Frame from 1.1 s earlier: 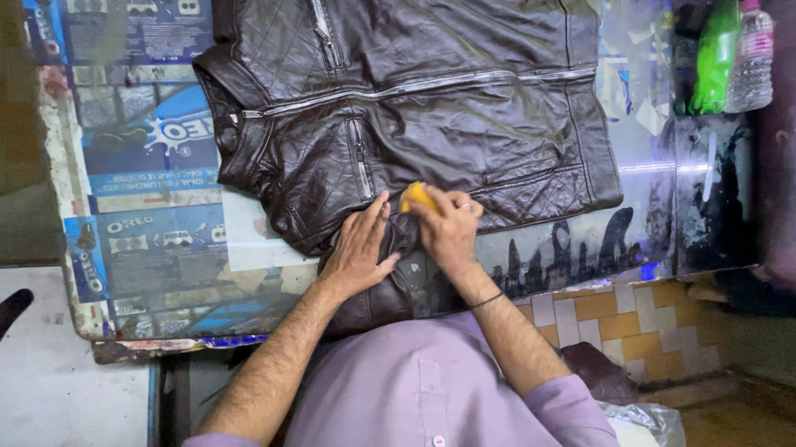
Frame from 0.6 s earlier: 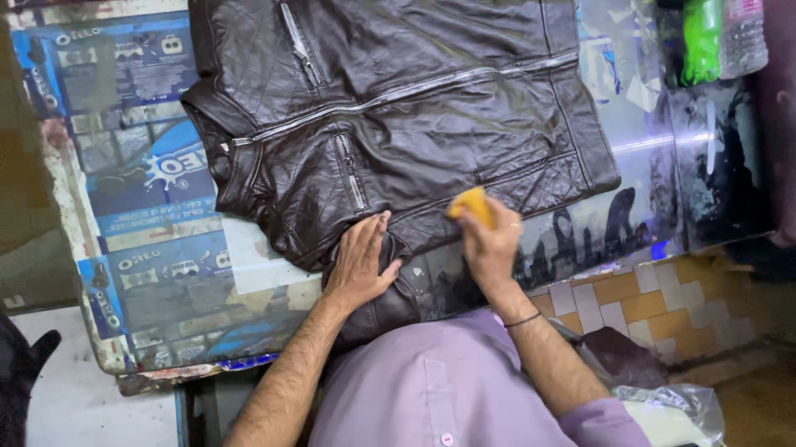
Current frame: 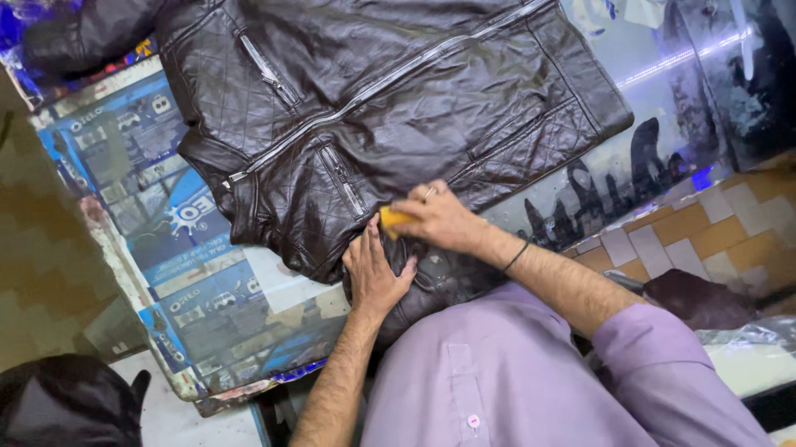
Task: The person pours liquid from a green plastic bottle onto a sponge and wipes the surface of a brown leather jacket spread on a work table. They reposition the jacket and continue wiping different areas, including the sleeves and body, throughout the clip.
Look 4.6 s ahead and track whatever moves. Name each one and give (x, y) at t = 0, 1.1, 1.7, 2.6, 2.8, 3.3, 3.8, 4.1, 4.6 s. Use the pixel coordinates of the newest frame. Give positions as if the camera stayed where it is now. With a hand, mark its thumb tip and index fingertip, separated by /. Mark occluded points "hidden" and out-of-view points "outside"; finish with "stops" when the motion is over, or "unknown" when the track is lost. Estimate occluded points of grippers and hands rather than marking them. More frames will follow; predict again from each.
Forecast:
brown leather jacket: (379, 118) (379, 118) (379, 118) (372, 89) (384, 83) outside (158, 339) (234, 224) (267, 220)
yellow sponge: (396, 220) (445, 222) (602, 112) (744, 104) stops
left hand: (414, 260)/(371, 223) (425, 255)/(395, 193) (427, 255)/(394, 193) (278, 236)/(291, 232) (361, 189)/(361, 189) outside outside (85, 21)/(106, 55) (276, 119)/(251, 83)
right hand: (412, 231)/(394, 222) (443, 243)/(432, 229) (591, 126)/(594, 112) (659, 133)/(677, 106) (515, 250)/(496, 240) (429, 298)/(395, 266) (678, 107)/(640, 80) (639, 152)/(618, 145) (650, 129)/(652, 117)

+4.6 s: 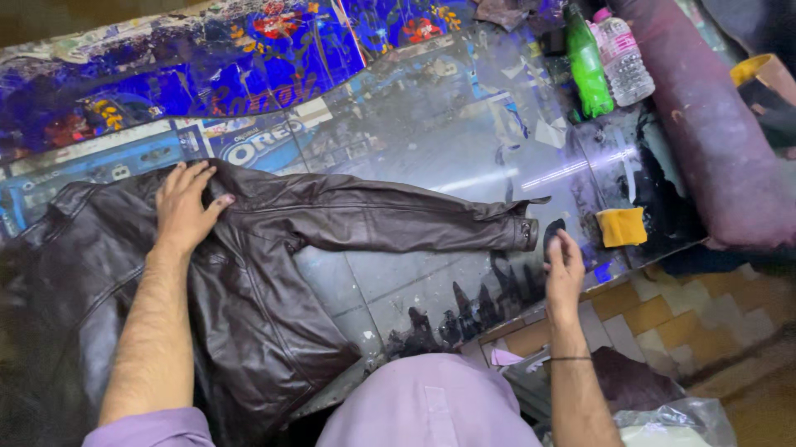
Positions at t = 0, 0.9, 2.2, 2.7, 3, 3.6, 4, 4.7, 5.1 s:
brown leather jacket: (211, 286) (242, 286) (215, 277) (202, 282) (213, 264) (256, 254) stops
yellow sponge: (621, 226) (621, 226) (621, 226) (621, 226) (621, 226) (652, 237) (640, 225) (647, 210) (637, 234)
left hand: (235, 196)/(217, 162) (225, 159)/(210, 159) (449, 224)/(458, 199) (348, 182)/(304, 147) (351, 191)/(307, 156) (507, 232)/(505, 197) (511, 231)/(505, 194) (499, 227)/(510, 200) (450, 220)/(464, 196)
right hand: (555, 235)/(558, 224) (557, 206)/(556, 203) (486, 220)/(482, 195) (451, 240)/(465, 189) (483, 257)/(493, 218) (640, 238)/(651, 224) (631, 233)/(636, 218) (626, 207)/(645, 192) (620, 231)/(640, 218)

